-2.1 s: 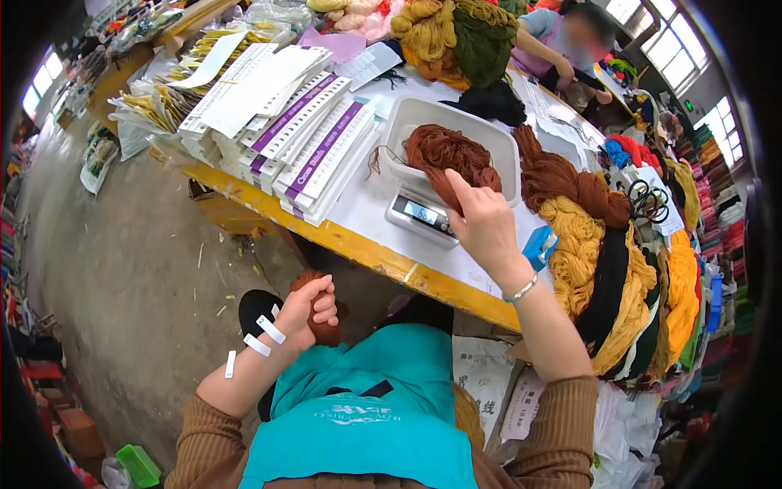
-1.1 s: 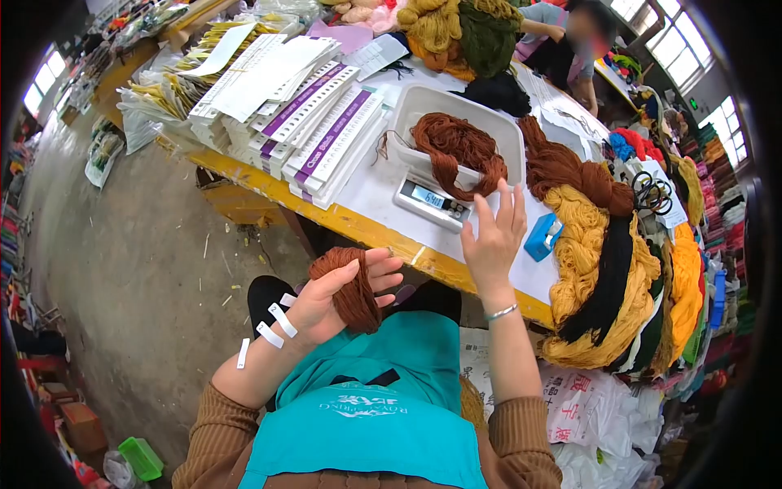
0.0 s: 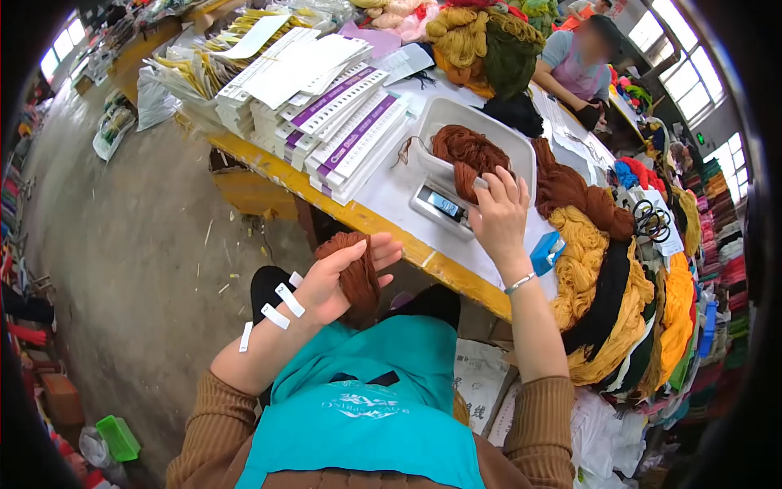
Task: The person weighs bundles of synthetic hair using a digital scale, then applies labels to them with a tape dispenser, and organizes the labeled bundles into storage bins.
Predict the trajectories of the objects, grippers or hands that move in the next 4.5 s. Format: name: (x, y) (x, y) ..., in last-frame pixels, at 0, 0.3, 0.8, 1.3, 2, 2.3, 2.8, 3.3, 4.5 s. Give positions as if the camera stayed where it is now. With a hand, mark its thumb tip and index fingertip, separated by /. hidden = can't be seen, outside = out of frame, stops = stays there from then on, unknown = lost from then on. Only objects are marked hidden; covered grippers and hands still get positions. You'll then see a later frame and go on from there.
large brown hank of fibre: (354, 271) (364, 268) (353, 254) (322, 261) (256, 287) (250, 288) (257, 283) (269, 279) (235, 289)
smaller brown fibre bundle: (469, 154) (471, 159) (471, 159) (471, 159) (471, 159) (471, 159) (471, 159) (471, 159) (618, 137)
thin wisp of brown strands: hidden hidden hidden (366, 271) (477, 47) (537, 60) (482, 144) hidden hidden
left hand: (361, 243)/(388, 237) (370, 242)/(399, 237) (378, 270)/(390, 242) (327, 269)/(335, 271) (178, 262)/(181, 265) (174, 267)/(177, 271) (186, 251)/(190, 256) (204, 237)/(209, 243) (164, 212)/(218, 170)
right hand: (480, 206)/(482, 191) (406, 260)/(409, 251) (397, 269)/(399, 267) (387, 251)/(388, 266) unknown

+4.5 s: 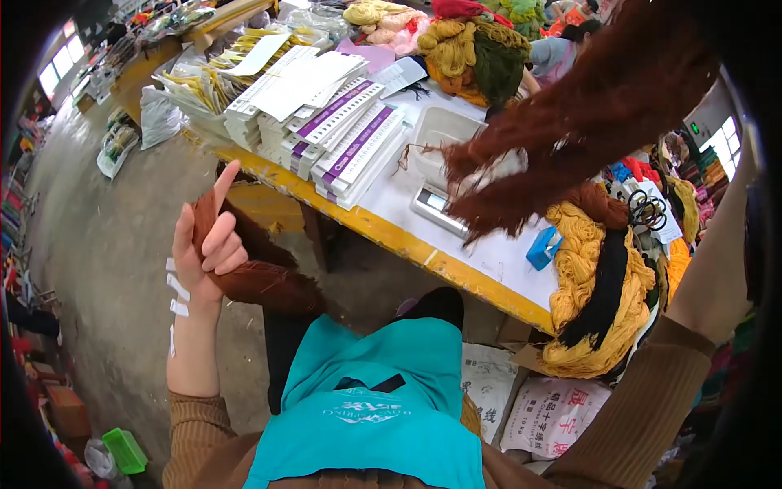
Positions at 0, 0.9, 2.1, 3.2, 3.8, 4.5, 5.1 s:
large brown hank of fibre: (250, 276) (358, 291) (369, 287) (359, 276) (357, 275) (363, 281) (368, 286)
smaller brown fibre bundle: (586, 116) (383, 318) (402, 305) (406, 291) (415, 298) (402, 296) (425, 295)
small white paper label: (319, 292) (319, 292) (412, 272) (397, 304) (403, 298) (413, 299) (415, 295)
left hand: (188, 203)/(236, 169) (395, 307)/(389, 324) (397, 300)/(399, 315) (390, 290)/(387, 309) (388, 295)/(401, 257) (414, 318)/(409, 253) (412, 300)/(413, 286)

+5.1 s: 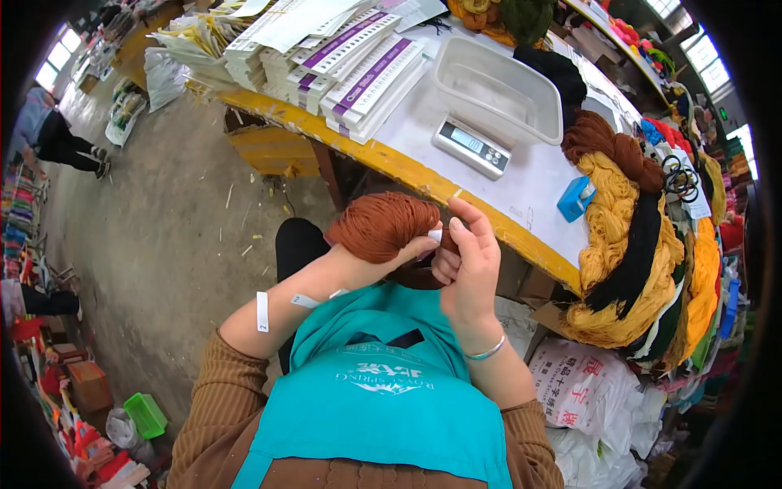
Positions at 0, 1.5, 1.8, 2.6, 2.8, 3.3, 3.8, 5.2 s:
large brown hank of fibre: (380, 225) (384, 217) (383, 215) (372, 214) (375, 212) (383, 209) (375, 213) (372, 211)
smaller brown fibre bundle: (447, 238) (442, 235) (439, 226) (425, 222) (427, 221) (438, 219) (430, 213) (434, 248)
small white paper label: (435, 236) (426, 231) (421, 227) (406, 223) (408, 222) (417, 220) (419, 220) (424, 238)
left hand: (432, 242)/(433, 227) (423, 228)/(410, 243) (415, 222)/(414, 234) (400, 219)/(398, 229) (403, 219)/(401, 228) (411, 216)/(410, 225) (411, 217)/(416, 226) (410, 238)/(421, 203)
right hand: (458, 225)/(452, 207) (516, 220)/(515, 212) (586, 205)/(585, 208) (581, 207)/(580, 209) (579, 210)/(578, 213) (573, 213)/(569, 216) (474, 230)/(468, 234) (427, 246)/(429, 226)

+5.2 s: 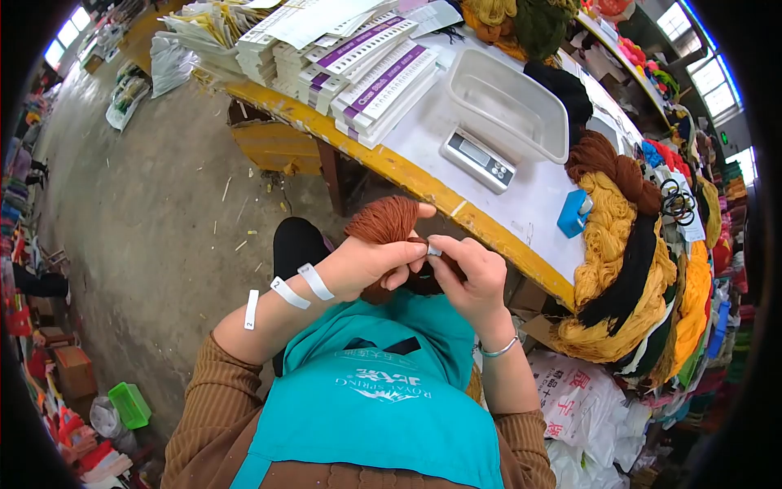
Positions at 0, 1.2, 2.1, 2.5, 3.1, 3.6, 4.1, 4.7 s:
large brown hank of fibre: (384, 220) (335, 196) (388, 193) (398, 193) (400, 201) (404, 211) (398, 239) (421, 259)
smaller brown fibre bundle: (445, 262) (483, 302) (483, 302) (483, 302) (483, 302) (483, 302) (483, 302) hidden
left hand: (421, 250)/(432, 215) (348, 155)/(378, 161) (413, 215)/(416, 206) (407, 202)/(416, 199) (397, 209)/(410, 201) (404, 215)/(417, 214) (281, 154)/(282, 167) (198, 142)/(199, 151)
right hand: (435, 258)/(440, 239) (530, 358)/(539, 348) (421, 215)/(413, 198) (435, 212)/(425, 193) (427, 226)/(419, 208) (418, 230)/(415, 214) (557, 249)/(550, 252) (649, 339)/(644, 337)

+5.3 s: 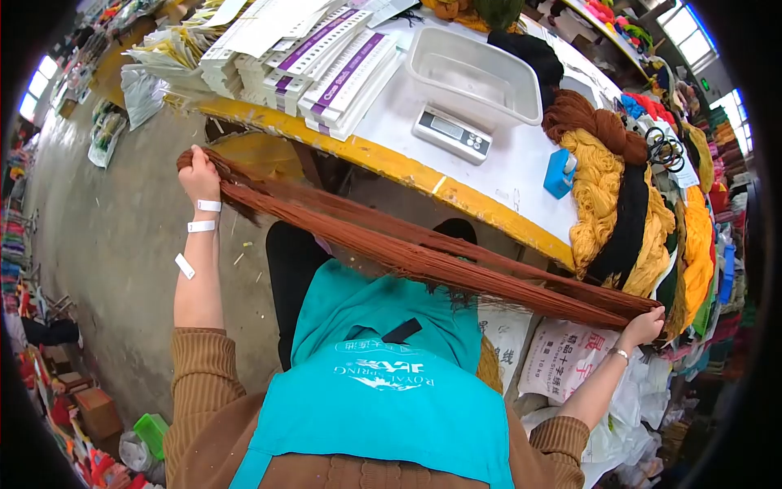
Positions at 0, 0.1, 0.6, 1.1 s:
left hand: (195, 146)/(207, 162) (203, 143)/(214, 161) (220, 138)/(244, 124) (224, 145)/(226, 153)
right hand: (663, 306)/(652, 313) (661, 306)/(650, 316) (634, 322)/(632, 300) (636, 325)/(628, 330)

